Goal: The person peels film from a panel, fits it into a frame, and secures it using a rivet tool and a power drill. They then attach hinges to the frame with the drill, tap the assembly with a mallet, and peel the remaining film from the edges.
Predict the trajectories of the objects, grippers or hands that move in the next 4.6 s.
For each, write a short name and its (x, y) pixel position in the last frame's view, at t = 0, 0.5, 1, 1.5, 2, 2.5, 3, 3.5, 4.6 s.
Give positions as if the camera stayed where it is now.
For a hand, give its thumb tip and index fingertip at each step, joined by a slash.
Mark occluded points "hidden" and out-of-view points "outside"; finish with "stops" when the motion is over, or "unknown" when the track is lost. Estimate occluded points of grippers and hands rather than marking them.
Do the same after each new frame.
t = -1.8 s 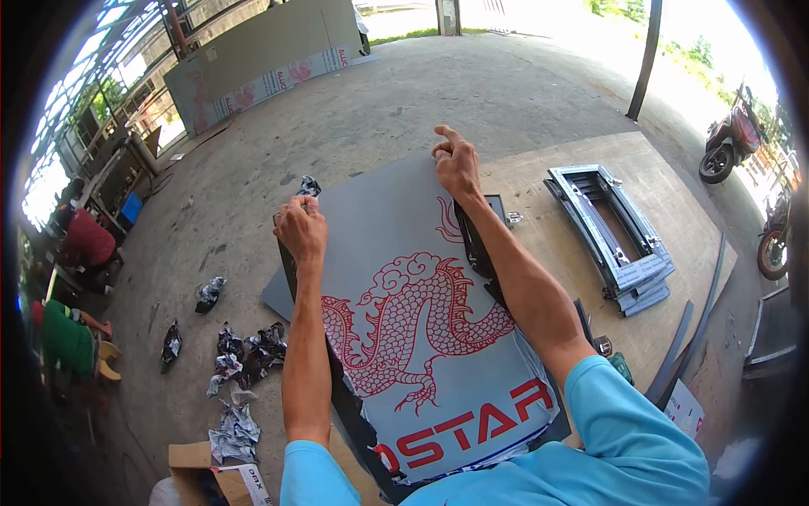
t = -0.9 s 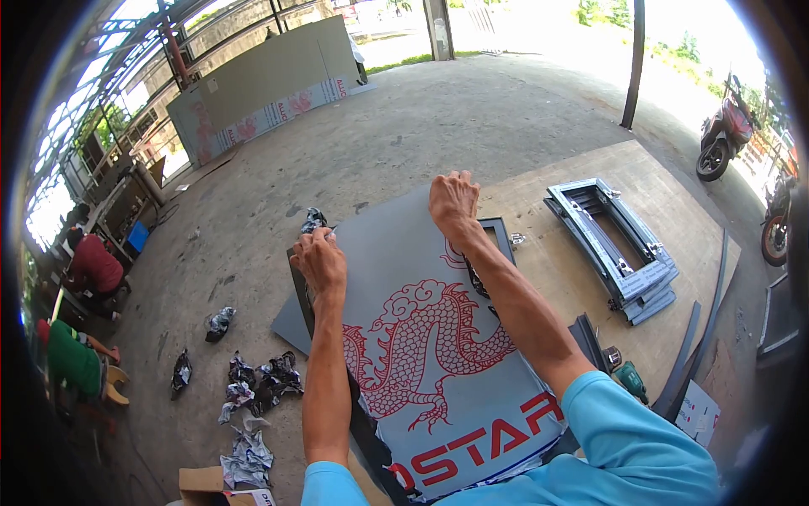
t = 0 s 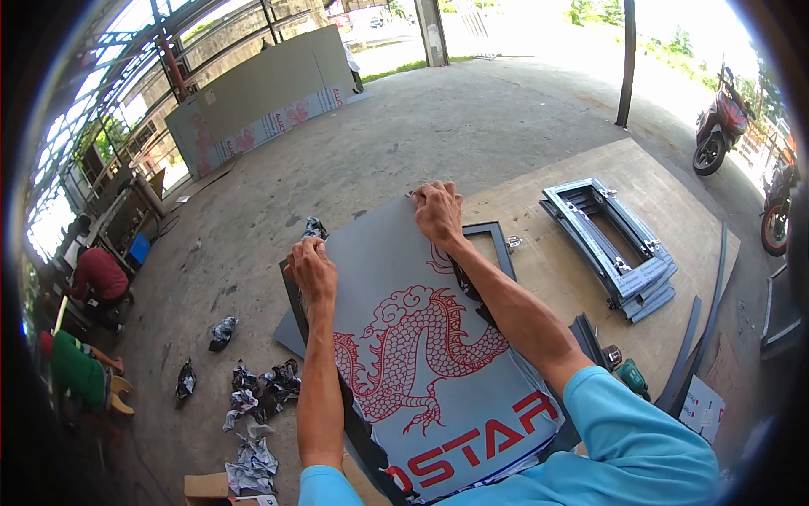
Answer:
left hand: (320, 248)/(315, 243) (322, 250)/(322, 245) (345, 235)/(329, 229) (344, 233)/(333, 234) (357, 227)/(349, 228) (376, 228)/(361, 218) (380, 227)/(367, 223) (368, 219)/(366, 223) (405, 239)/(406, 217)
right hand: (417, 197)/(418, 192) (413, 203)/(409, 195) (407, 196)/(402, 179) (394, 215)/(397, 204) (405, 205)/(404, 186) (407, 200)/(413, 181) (402, 190)/(413, 179) stops

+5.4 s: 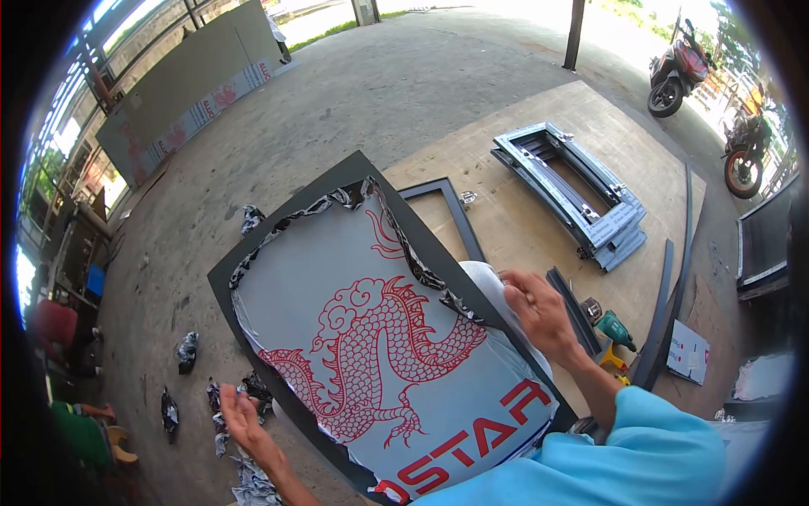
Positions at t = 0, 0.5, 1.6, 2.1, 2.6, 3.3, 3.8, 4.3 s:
dark grey panel with red dragon film: (377, 335) (392, 314) (454, 275) (445, 280) (432, 284) stops
dark aluminum door frame with hinges: (460, 221) (460, 221) (460, 221) (460, 221) (460, 221) (440, 183) stops
left hand: (235, 401)/(227, 385) (257, 382)/(237, 356) (393, 313)/(384, 308) (392, 304)/(389, 306) (387, 296)/(382, 290) (377, 295)/(376, 291) (378, 297)/(375, 293) (380, 303)/(378, 301)
right hand: (508, 290)/(505, 279) (561, 343)/(548, 364) (522, 304)/(523, 322) (519, 314)/(521, 332) (504, 314)/(511, 324) (471, 236)/(469, 252) (467, 239)/(462, 248) (467, 242)/(468, 246)

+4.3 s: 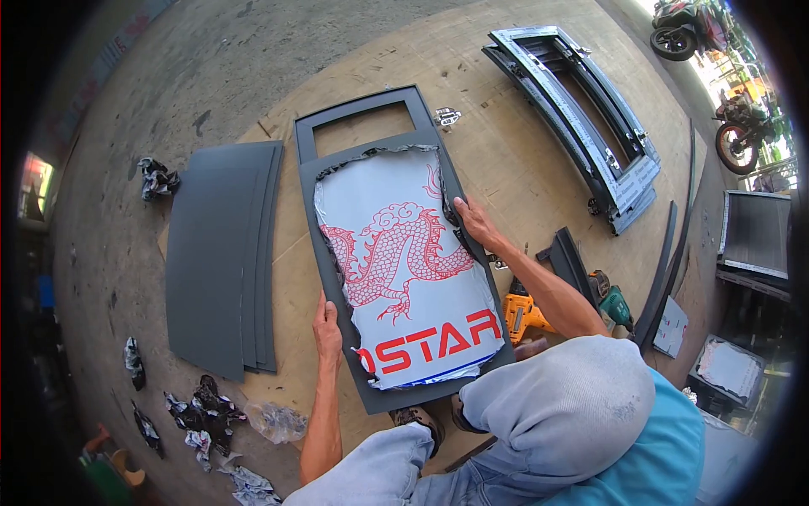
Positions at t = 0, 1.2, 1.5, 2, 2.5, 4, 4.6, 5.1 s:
dark grey panel with red dragon film: (398, 263) (357, 97) (344, 24) (366, 24) (344, 235) (324, 406) (352, 378) (574, 445)
dark aluminum door frame with hinges: (420, 116) (492, 86) (444, 48) (510, 89) (479, 186) (524, 289) (524, 245) (549, 468)
left hand: (330, 301)/(326, 288) (188, 175)/(207, 159) (169, 92)/(192, 82) (55, 173)/(87, 133) (62, 394)/(122, 345) unknown
right hand: (457, 197)/(455, 197) (535, 36)/(506, 77) (506, 20)/(470, 20) (575, 45)/(547, 32) (624, 186)/(598, 167) (684, 23)/(636, 2) (668, 55)/(613, 25) (691, 5)/(668, 2)

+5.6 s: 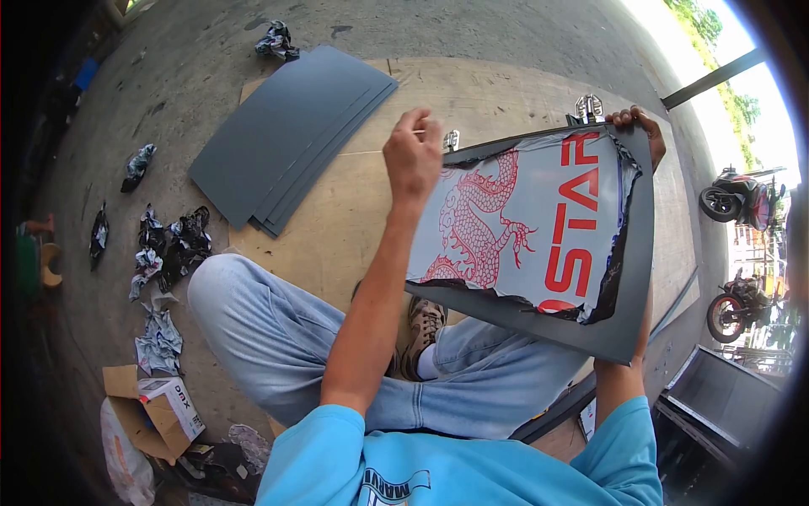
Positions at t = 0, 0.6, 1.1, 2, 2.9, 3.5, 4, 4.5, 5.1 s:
dark grey panel with red dragon film: (531, 230) (525, 224) (519, 191) (448, 166) (462, 167) (456, 191) (497, 184) (499, 107) (410, 111)
dark aluminum door frame with hinges: (531, 134) (507, 129) (538, 344) (484, 158) (508, 158) (535, 157) (567, 179) (564, 172) (479, 140)
left hand: (435, 119)/(427, 112) (417, 183)/(409, 182) (560, 40)/(524, 22) (516, 0)/outside outside/(507, 10) (576, 29)/(563, 37) (315, 348)/(315, 264) (304, 56)/(280, 45) (256, 37)/(269, 34)
right hand: (641, 117)/(636, 115) (637, 93)/(623, 73) (612, 40)/(584, 31) (536, 32)/(530, 20) (419, 323)/(443, 302) (530, 89)/(552, 12) (557, 93)/(570, 58) (597, 73)/(623, 68) (687, 203)/(677, 177)

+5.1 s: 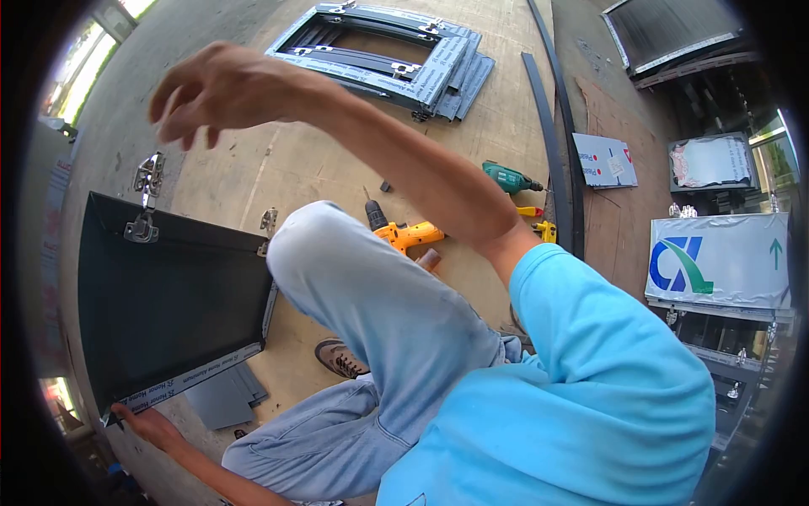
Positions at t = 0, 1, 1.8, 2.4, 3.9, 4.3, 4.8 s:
dark grey panel with red dragon film: (171, 297) (129, 347) (98, 370) (129, 334) (155, 302) (151, 346) (146, 359)
dark aluminum door frame with hinges: (209, 233) (146, 291) (107, 300) (127, 287) (200, 236) (175, 302) (172, 322)
short aluminum rail with printed film: (413, 198) (413, 198) (413, 198) (413, 198) (413, 198) (431, 188) (182, 99)
yellow-handled paintbrush: (528, 211) (393, 184) (253, 176) (356, 130) hidden (518, 268) (518, 268)
left hand: (113, 410)/(113, 386) (86, 401)/(93, 395) unknown
right hand: (162, 136)/(161, 122) (446, 195)/(436, 187) (276, 173)/(281, 167) (388, 123)/(386, 121) (438, 208)/(443, 168) (445, 170)/(445, 152) (256, 48)/(234, 29)

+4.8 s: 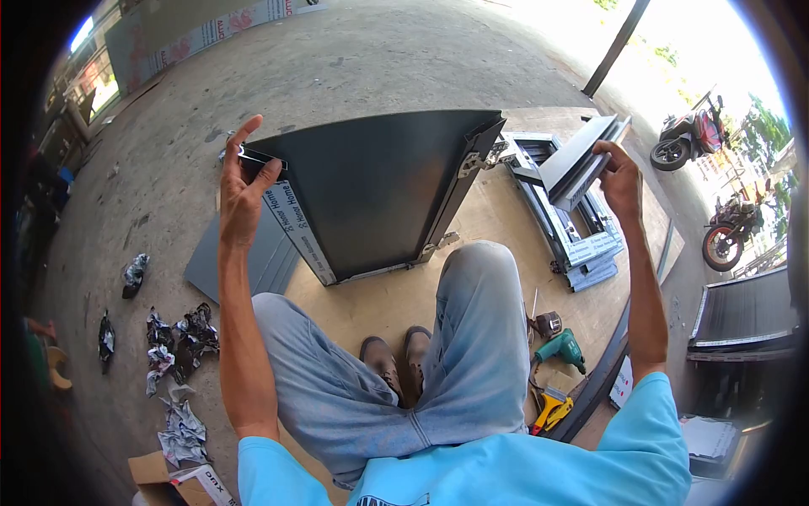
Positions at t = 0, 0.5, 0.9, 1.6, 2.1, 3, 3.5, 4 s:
dark grey panel with red dragon film: (373, 190) (358, 193) (349, 199) (350, 191) (376, 181) (403, 174) (411, 169) (407, 179)
dark aluminum door frame with hinges: (449, 209) (428, 206) (418, 203) (413, 204) (448, 197) (470, 199) stops
short aluminum rail with printed film: (584, 162) (425, 77) (334, 104) (325, 114) (351, 104) (369, 96) stops
left hand: (277, 159)/(259, 120) (280, 184)/(242, 120) (251, 158)/(253, 131) (206, 139)/(255, 124) (224, 99)/(256, 100) (250, 126)/(244, 118) unknown
right hand: (592, 169)/(594, 150) (435, 69)/outside (336, 92)/(299, 53) (332, 102)/(289, 67) (343, 101)/(308, 60) (507, 54)/(481, 62) (508, 54)/(482, 60) (499, 66)/(485, 67)

